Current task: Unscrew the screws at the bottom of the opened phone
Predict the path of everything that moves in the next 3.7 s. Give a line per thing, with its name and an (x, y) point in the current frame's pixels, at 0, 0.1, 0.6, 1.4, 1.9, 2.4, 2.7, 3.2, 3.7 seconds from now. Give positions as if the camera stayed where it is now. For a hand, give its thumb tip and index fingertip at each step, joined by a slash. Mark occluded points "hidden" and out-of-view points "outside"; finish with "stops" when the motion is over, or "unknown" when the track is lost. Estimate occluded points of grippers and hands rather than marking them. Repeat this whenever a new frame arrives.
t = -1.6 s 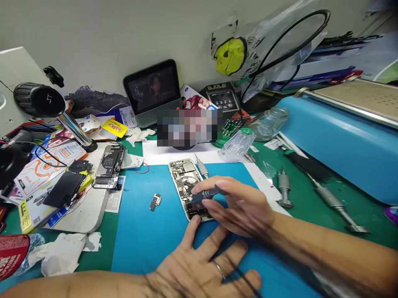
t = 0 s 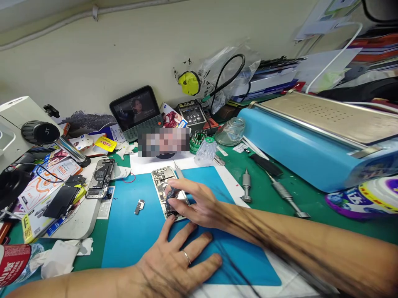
blue-gray precision screwdriver: (172, 195) (173, 194) (174, 193) (169, 195) (165, 200) (164, 203) stops
left hand: (209, 297)/(222, 258) (210, 296)/(221, 258) (205, 268)/(219, 252) outside/(220, 258) stops
right hand: (174, 202)/(169, 185) (174, 201)/(169, 185) (172, 200)/(167, 183) (173, 201)/(167, 182) (171, 205)/(162, 191) (171, 209)/(160, 196) (171, 208)/(159, 199) stops

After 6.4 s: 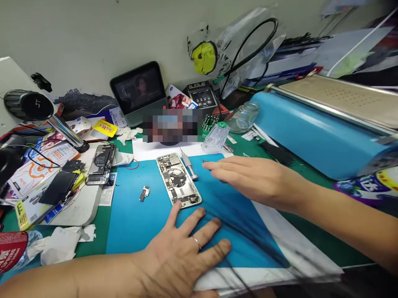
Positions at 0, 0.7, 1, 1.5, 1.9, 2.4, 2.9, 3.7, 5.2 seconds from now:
silver-gray precision screwdriver: (188, 165) (188, 165) (188, 165) (202, 182) (226, 199) (208, 178) (197, 164) (198, 183) (204, 175)
left hand: outside/(236, 245) outside/(236, 247) outside/(234, 247) outside/(234, 247) outside/(234, 245) outside/(234, 246) (230, 283)/(221, 267) (188, 212)/(184, 193) (183, 200)/(184, 199)
right hand: (225, 177)/(208, 178) (202, 176)/(199, 175) (198, 179)/(190, 175) (224, 202)/(204, 199) (246, 205)/(230, 198) (213, 174)/(203, 167) (194, 172)/(193, 151) (195, 191)/(195, 168) (199, 183)/(209, 158)

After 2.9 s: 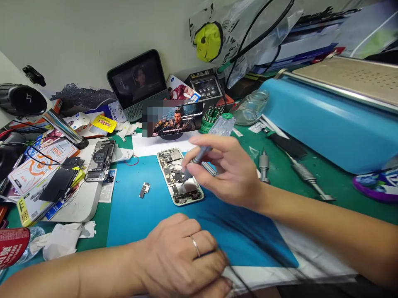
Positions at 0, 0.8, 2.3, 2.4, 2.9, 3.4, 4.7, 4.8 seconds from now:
silver-gray precision screwdriver: (198, 158) (203, 176) (206, 168) (206, 168) (206, 169) (206, 168) (202, 171) (202, 172)
left hand: (232, 283)/(223, 265) (188, 208)/(184, 189) (183, 195)/(185, 195) stops
right hand: (195, 167)/(193, 143) (195, 187)/(195, 163) (200, 179)/(211, 151) (200, 179)/(209, 152) (201, 179)/(212, 152) (201, 178)/(211, 152) (199, 183)/(207, 153) (199, 183)/(207, 152)

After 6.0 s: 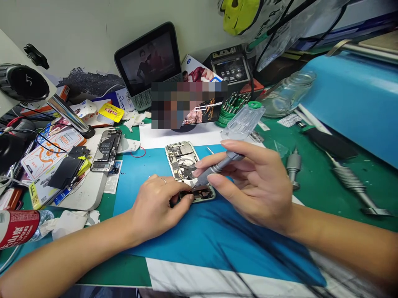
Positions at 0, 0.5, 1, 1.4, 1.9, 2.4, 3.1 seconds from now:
silver-gray precision screwdriver: (215, 170) (216, 173) (198, 181) (196, 184) (192, 188) (193, 188) (198, 190)
left hand: (191, 196)/(193, 194) (224, 284)/(217, 264) outside/(239, 257) outside/(242, 257) outside/(242, 256) outside/(243, 257) outside/(245, 259)
right hand: (212, 180)/(227, 146) (207, 182)/(225, 153) (199, 190)/(198, 164) (199, 192)/(198, 168) (202, 195)/(189, 177) (206, 194)/(190, 177) (209, 193)/(195, 180)

